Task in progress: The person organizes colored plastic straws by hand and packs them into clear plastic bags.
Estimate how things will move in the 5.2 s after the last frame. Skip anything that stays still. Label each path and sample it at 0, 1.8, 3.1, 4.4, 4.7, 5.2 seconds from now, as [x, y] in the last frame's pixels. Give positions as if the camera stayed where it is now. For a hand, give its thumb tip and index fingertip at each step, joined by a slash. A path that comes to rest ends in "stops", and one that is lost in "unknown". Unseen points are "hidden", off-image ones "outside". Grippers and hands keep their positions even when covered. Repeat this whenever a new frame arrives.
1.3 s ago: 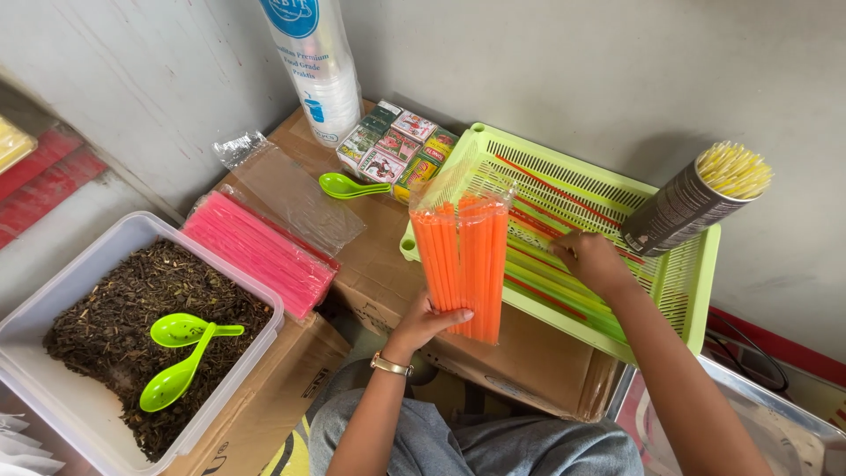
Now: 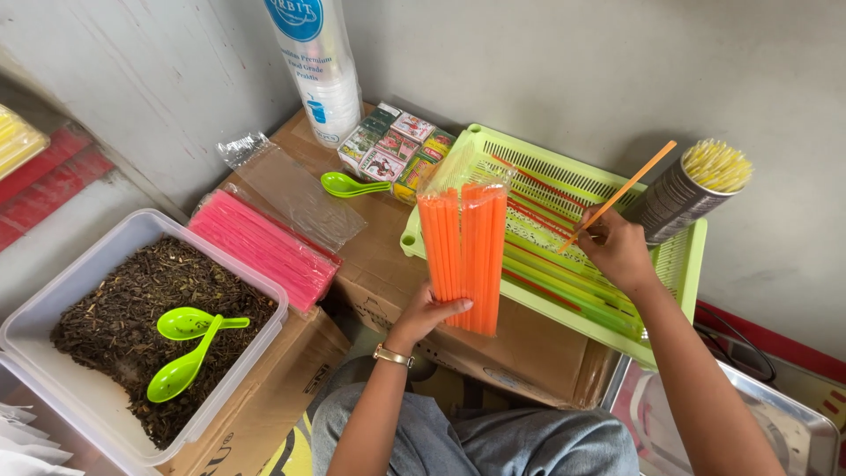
clear bag of orange straws: [464, 254] [523, 282] [518, 279] [519, 267] [511, 269] [511, 280]
single orange straw: [617, 197] [708, 211] hidden hidden hidden hidden
left hand: [470, 308]/[471, 292] [497, 319]/[459, 320] [496, 320]/[458, 320] [487, 298]/[499, 281] [489, 301]/[492, 273] [474, 306]/[484, 295]
right hand: [582, 235]/[584, 223] outside/[804, 187] [578, 249]/[566, 240] [527, 287]/[530, 253] [517, 298]/[515, 276] [504, 309]/[505, 290]

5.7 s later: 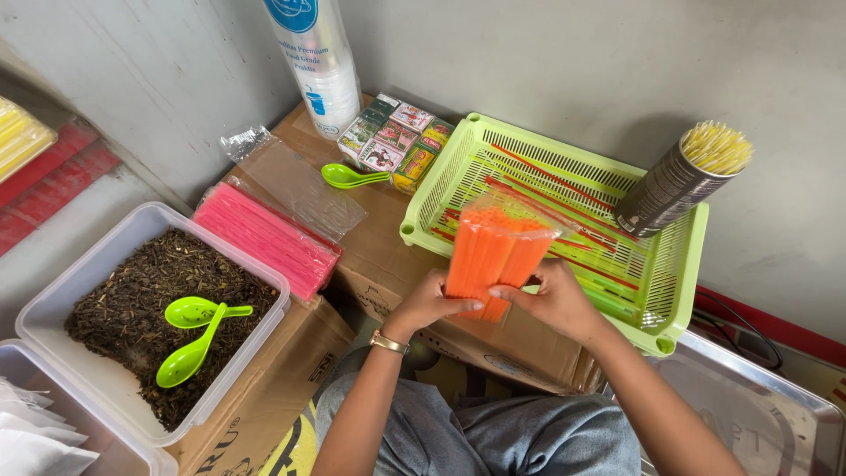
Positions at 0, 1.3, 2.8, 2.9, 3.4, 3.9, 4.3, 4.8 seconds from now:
clear bag of orange straws: [497, 257] [448, 237] [469, 239] [478, 238] [517, 259] stops
single orange straw: hidden [539, 249] [628, 231] [631, 225] [707, 185] [678, 191] [649, 199] [570, 187]
left hand: [481, 307]/[474, 296] [461, 281]/[450, 286] [466, 288]/[464, 287] [481, 289]/[462, 295] [497, 302]/[479, 308] [500, 299]/[465, 299] stops
right hand: [495, 293]/[492, 272] [548, 248]/[540, 236] [637, 213]/[623, 214] [643, 208]/[639, 202] [724, 168]/[712, 175] [836, 173]/[786, 176] [790, 146]/[736, 148] [565, 187]/[599, 127]

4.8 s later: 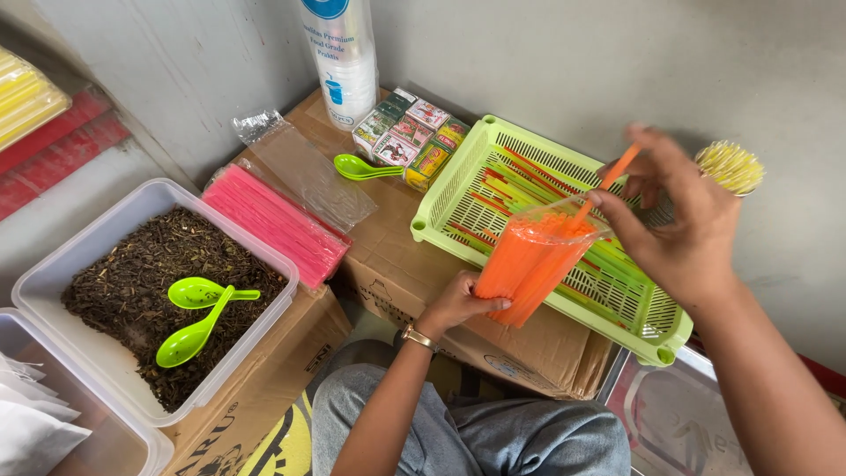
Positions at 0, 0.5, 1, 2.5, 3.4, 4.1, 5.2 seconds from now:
clear bag of orange straws: [534, 264] [534, 264] [543, 261] [540, 253] [481, 244] stops
left hand: [510, 304]/[472, 301] [511, 305]/[475, 304] [512, 314]/[513, 293] [520, 309]/[526, 279] [499, 298]/[496, 262] [500, 299]/[497, 264] [498, 293]/[497, 269]
right hand: [592, 193]/[634, 135] [607, 225]/[595, 221] [542, 276]/[561, 218] [538, 278]/[534, 253] [572, 265]/[567, 254] [564, 270]/[566, 262] [641, 228]/[626, 230]

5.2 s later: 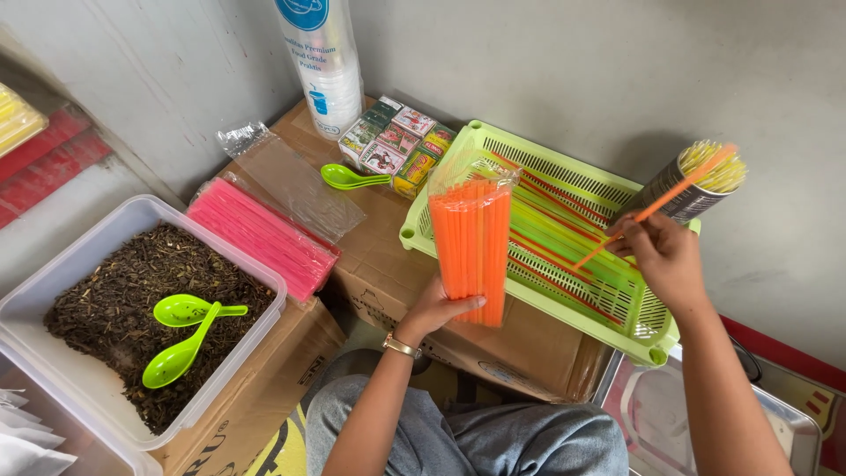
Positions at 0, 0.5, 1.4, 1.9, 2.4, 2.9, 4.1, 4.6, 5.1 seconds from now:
clear bag of orange straws: [472, 247] [473, 248] [492, 263] [495, 265] [496, 262] [498, 263] [479, 244] [463, 252] [467, 251]
single orange straw: [652, 209] [627, 240] [682, 189] [623, 145] [543, 205] hidden hidden hidden hidden
left hand: [486, 300]/[485, 275] [487, 300]/[486, 275] [492, 314]/[492, 293] [491, 318]/[489, 302] [492, 321]/[499, 290] [491, 316]/[496, 291] [479, 295]/[479, 282] [473, 298]/[470, 280] [472, 298]/[469, 281]
right hand: [625, 230]/[612, 232] [636, 223]/[626, 224] outside/[803, 186] [635, 107]/[682, 43] [530, 210]/[556, 178] [525, 258]/[530, 218] [544, 257]/[544, 235] [554, 264]/[550, 246] [528, 288]/[523, 274]

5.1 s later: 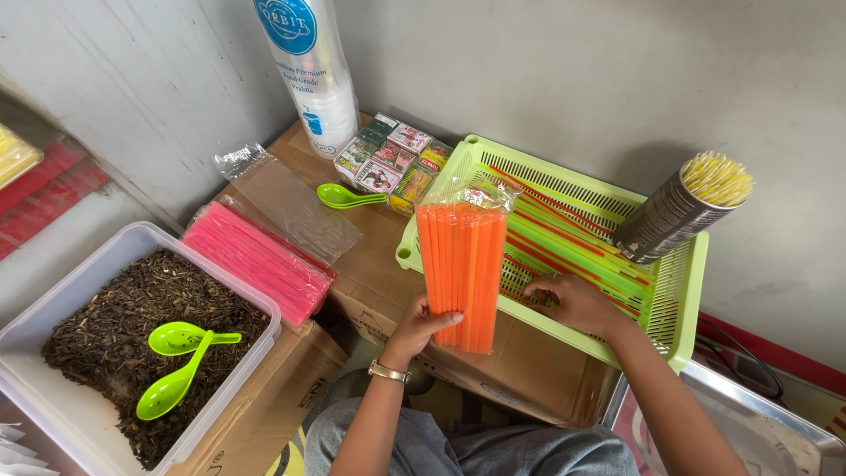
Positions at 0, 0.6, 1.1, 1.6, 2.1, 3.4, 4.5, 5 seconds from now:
clear bag of orange straws: [463, 270] [463, 268] [467, 268] [468, 268] [468, 269] [517, 292] stops
single orange straw: hidden hidden hidden [561, 256] [594, 257] [697, 218] [669, 183] [571, 244]
left hand: [468, 319]/[465, 301] [469, 318]/[464, 306] [468, 317]/[466, 306] [466, 319]/[464, 308] [467, 319]/[465, 308] [495, 342]/[460, 339] stops
right hand: [528, 304]/[522, 290] [534, 295]/[529, 271] [547, 284]/[544, 271] [560, 261]/[555, 255] [584, 277]/[572, 275] outside/[791, 184] [746, 108]/[703, 136] [570, 239]/[579, 193]

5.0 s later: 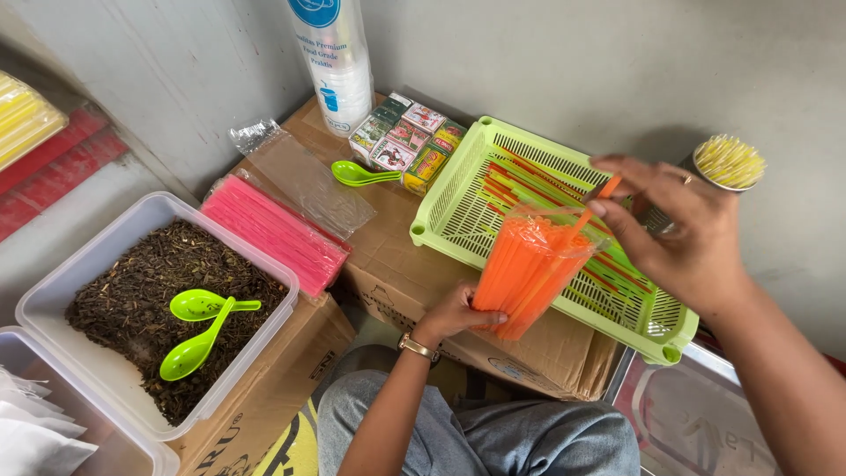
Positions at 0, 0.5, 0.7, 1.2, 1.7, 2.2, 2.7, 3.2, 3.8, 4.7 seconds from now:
clear bag of orange straws: [530, 271] [527, 271] [528, 272] [541, 259] [539, 262] [467, 241] [453, 238] [451, 235] stops
left hand: [507, 319]/[472, 315] [503, 321]/[491, 311] [501, 320]/[499, 311] [496, 309]/[495, 310] [506, 319]/[506, 308] [488, 297]/[483, 266] [485, 292]/[477, 254] [484, 294]/[474, 255] [484, 291]/[474, 252] [486, 287]/[476, 247]
right hand: [590, 207]/[602, 161] [581, 233]/[576, 236] [570, 269]/[605, 211] [519, 303]/[522, 282] [522, 307]/[522, 286] [562, 280]/[552, 294] [548, 278]/[538, 272] [552, 269]/[556, 234] [554, 275]/[543, 239] [549, 283]/[544, 268]

